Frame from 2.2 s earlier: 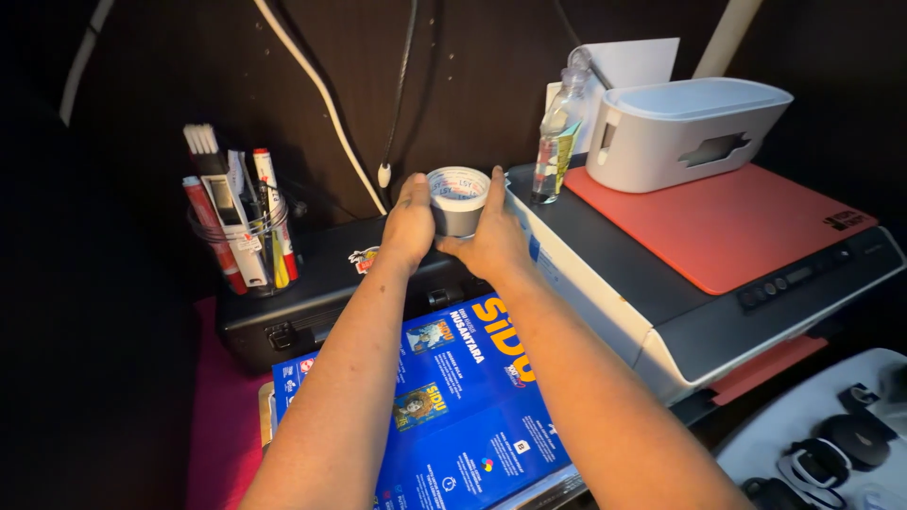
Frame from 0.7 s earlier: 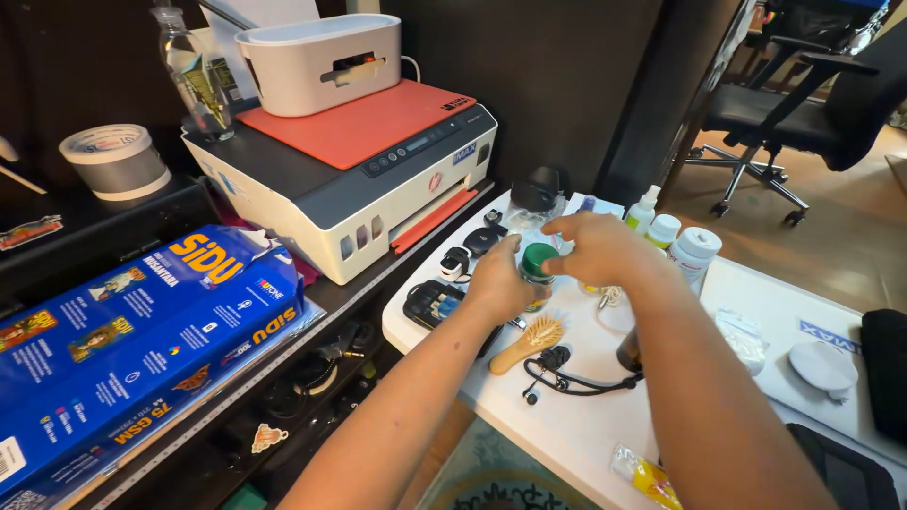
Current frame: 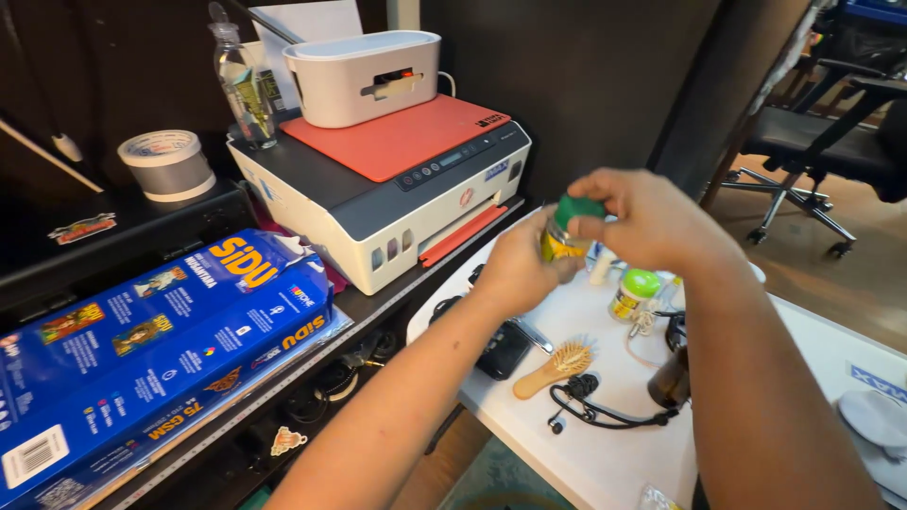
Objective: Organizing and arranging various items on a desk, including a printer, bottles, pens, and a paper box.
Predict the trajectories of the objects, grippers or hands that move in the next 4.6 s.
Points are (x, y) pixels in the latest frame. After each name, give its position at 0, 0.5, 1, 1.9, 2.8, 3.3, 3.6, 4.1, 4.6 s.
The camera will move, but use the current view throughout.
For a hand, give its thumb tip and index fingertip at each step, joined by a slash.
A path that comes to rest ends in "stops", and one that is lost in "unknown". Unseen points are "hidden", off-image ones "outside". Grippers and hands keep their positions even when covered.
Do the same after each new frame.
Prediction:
jar with dark green lid and yellow label: (570, 231) (328, 120) (274, 137) (267, 129) (273, 123) stops
wide white pill bottle: (728, 285) (728, 285) (728, 285) (728, 285) (728, 285) (728, 285) (728, 285) (760, 287) (792, 249)
left hand: (581, 271)/(566, 214) (359, 150)/(313, 100) (285, 174)/(253, 141) (280, 165)/(236, 139) (579, 123)/(553, 84) (652, 240)/(641, 219) (725, 247)/(723, 222) (755, 288)/(748, 261) (792, 246)/(799, 227)
right hand: (576, 232)/(578, 195) (347, 132)/(344, 82) (286, 158)/(287, 123) (277, 160)/(291, 128) (595, 127)/(606, 94) (716, 229)/(713, 214) (758, 264)/(766, 243) (752, 306)/(759, 263) (796, 258)/(796, 225)

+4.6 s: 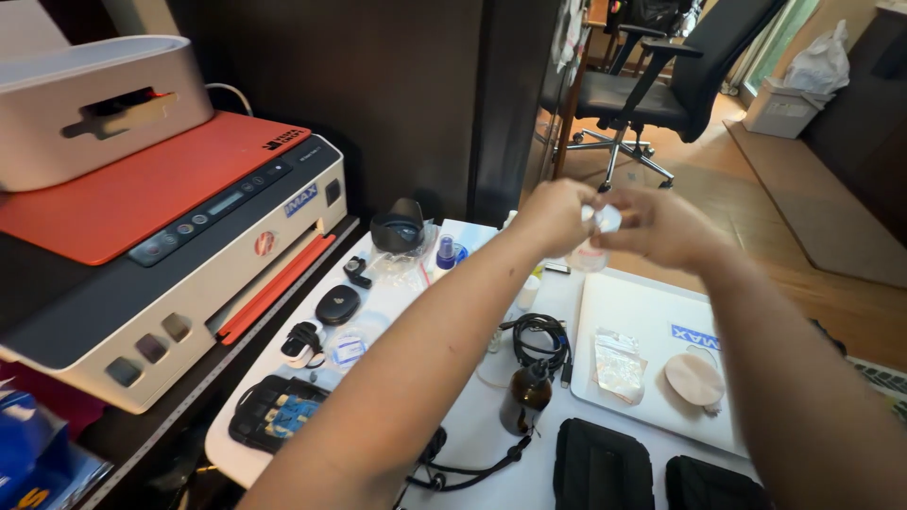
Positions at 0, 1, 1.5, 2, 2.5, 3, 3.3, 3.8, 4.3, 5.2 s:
wide white pill bottle: (595, 235) outside outside outside outside outside stops
small white tube bottle: (527, 292) (527, 292) (527, 292) (527, 292) (527, 292) (527, 292) (527, 292) (527, 292) (442, 274) (112, 206)
left hand: (594, 232)/(598, 210) outside outside outside outside (79, 183)/outside (406, 168)/(383, 141) (523, 262)/(525, 258) (525, 286)/(529, 275) (140, 225)/(102, 199)
right hand: (597, 247)/(594, 209) outside outside outside outside (181, 157)/(172, 50) (488, 145)/(501, 99) (554, 284)/(550, 259) (529, 303)/(533, 279) (122, 219)/(99, 174)

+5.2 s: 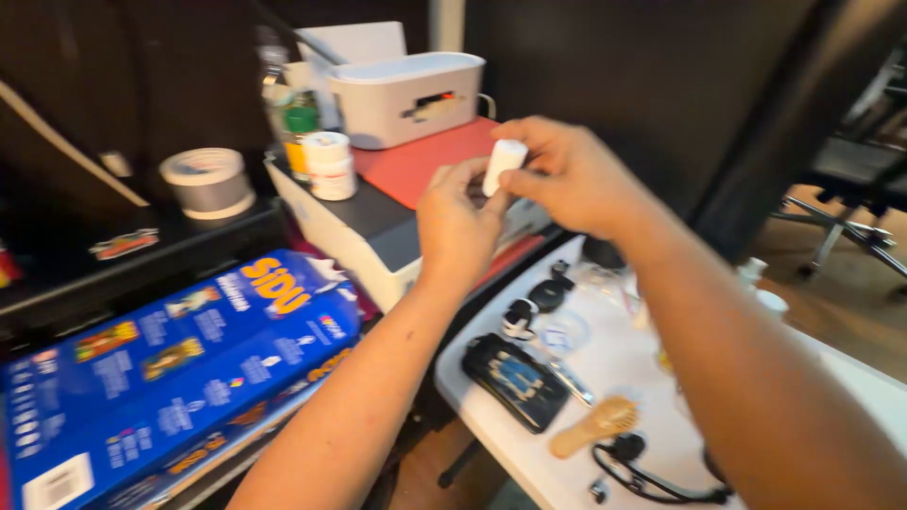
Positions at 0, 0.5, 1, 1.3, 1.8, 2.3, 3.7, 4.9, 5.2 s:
small white tube bottle: (503, 167) (359, 199) (351, 193) (350, 193) (354, 186) stops
small white tube bottle with blue label: (727, 322) (727, 322) (727, 322) (727, 322) (727, 322) (727, 322) (695, 172) (373, 174) (377, 181)
left hand: (513, 184)/(495, 161) (367, 215)/(351, 203) (361, 206)/(342, 197) (361, 208)/(339, 197) (423, 174)/(409, 159) (724, 291)/(722, 276) (689, 213)/(661, 186) (390, 226)/(386, 223) (391, 229)/(387, 229)
right hand: (506, 177)/(495, 144) (360, 209)/(361, 177) (359, 206)/(374, 178) (359, 210)/(378, 176) (508, 143)/(514, 110) (769, 284)/(762, 275) (699, 173)/(690, 153) (377, 186)/(378, 162) (407, 198)/(408, 139)

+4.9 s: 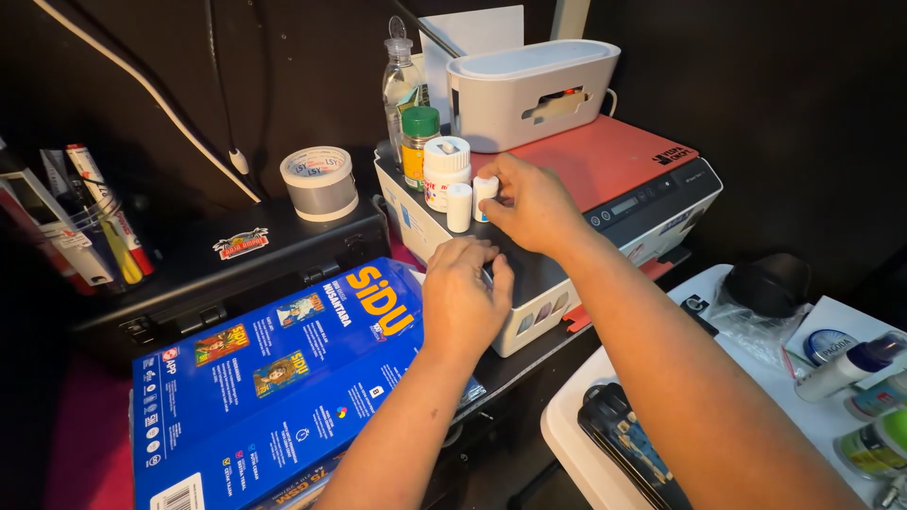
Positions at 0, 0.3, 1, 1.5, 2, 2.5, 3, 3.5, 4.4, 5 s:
yellow bottle with white cap: outside outside outside outside outside outside outside outside (557, 236) (487, 261)
left hand: (501, 260)/(495, 255) (501, 262)/(496, 261) (504, 267)/(493, 264) (503, 258)/(487, 258) (512, 300)/(488, 271) outside outside outside (595, 268)/(531, 223) (507, 270)/(461, 247)
right hand: (483, 206)/(486, 179) (518, 224)/(525, 155) (813, 296)/(806, 230) (816, 293)/(813, 239) outside outside outside outside (583, 221)/(553, 151) (506, 267)/(503, 244)

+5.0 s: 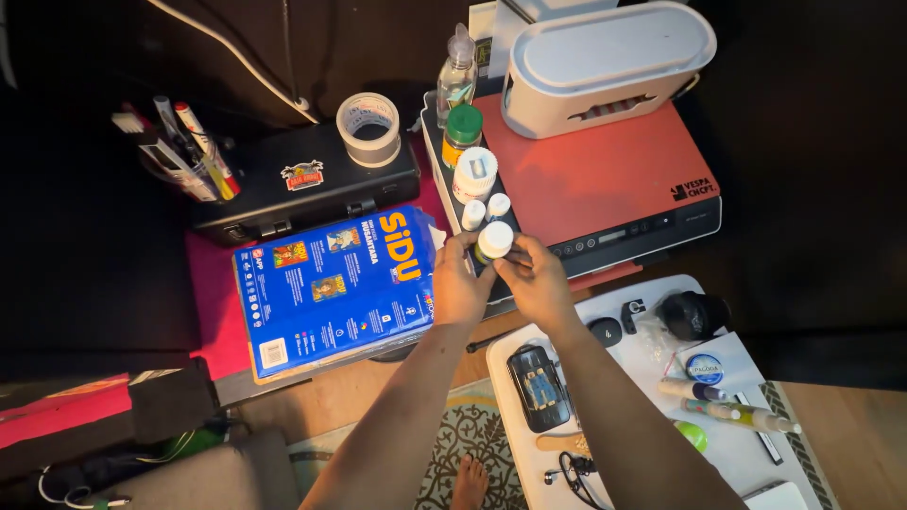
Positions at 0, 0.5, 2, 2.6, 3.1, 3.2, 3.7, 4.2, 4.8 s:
yellow bottle with white cap: (492, 242) (492, 238) (261, 142) (254, 134) (251, 151) stops
yellow spray bottle with white nozzle: (758, 418) (758, 418) (758, 418) (758, 418) (758, 418) (758, 418) (758, 418) (758, 418) (767, 437)
left hand: (497, 266)/(472, 237) (492, 263)/(472, 239) (263, 176)/(235, 152) (281, 176)/(244, 155) (330, 277)/(307, 256) (375, 336)/(366, 311) outside (756, 474)/(761, 438) (754, 451)/(750, 415)
right hand: (498, 263)/(506, 239) (494, 258)/(508, 231) (249, 149)/(252, 118) (247, 143)/(239, 103) (317, 278)/(326, 239) (361, 338)/(371, 300) outside (781, 477)/(811, 461) (758, 435)/(768, 424)

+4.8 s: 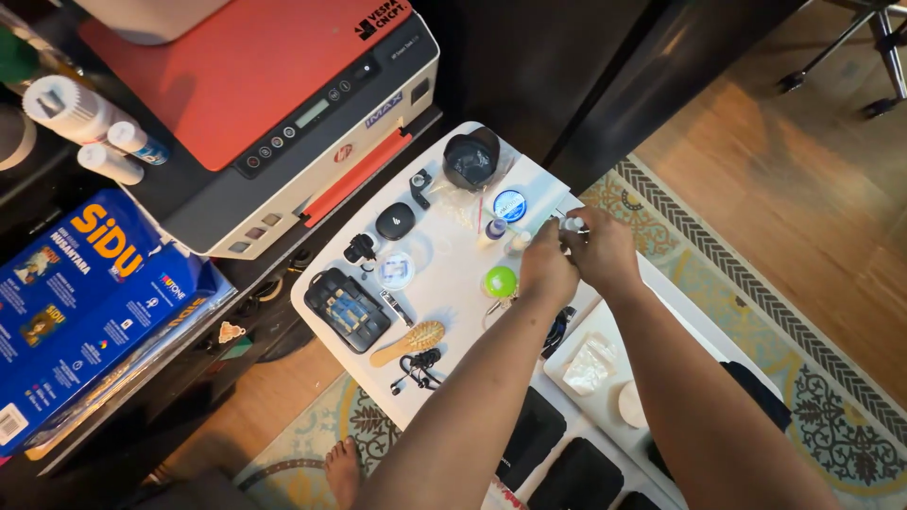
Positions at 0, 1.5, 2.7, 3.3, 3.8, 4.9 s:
yellow spray bottle with white nozzle: (570, 231) outside outside outside outside outside
left hand: (569, 251)/(557, 217) outside outside outside outside outside/(366, 503)
right hand: (565, 233)/(572, 217) outside outside outside outside outside/(315, 507)

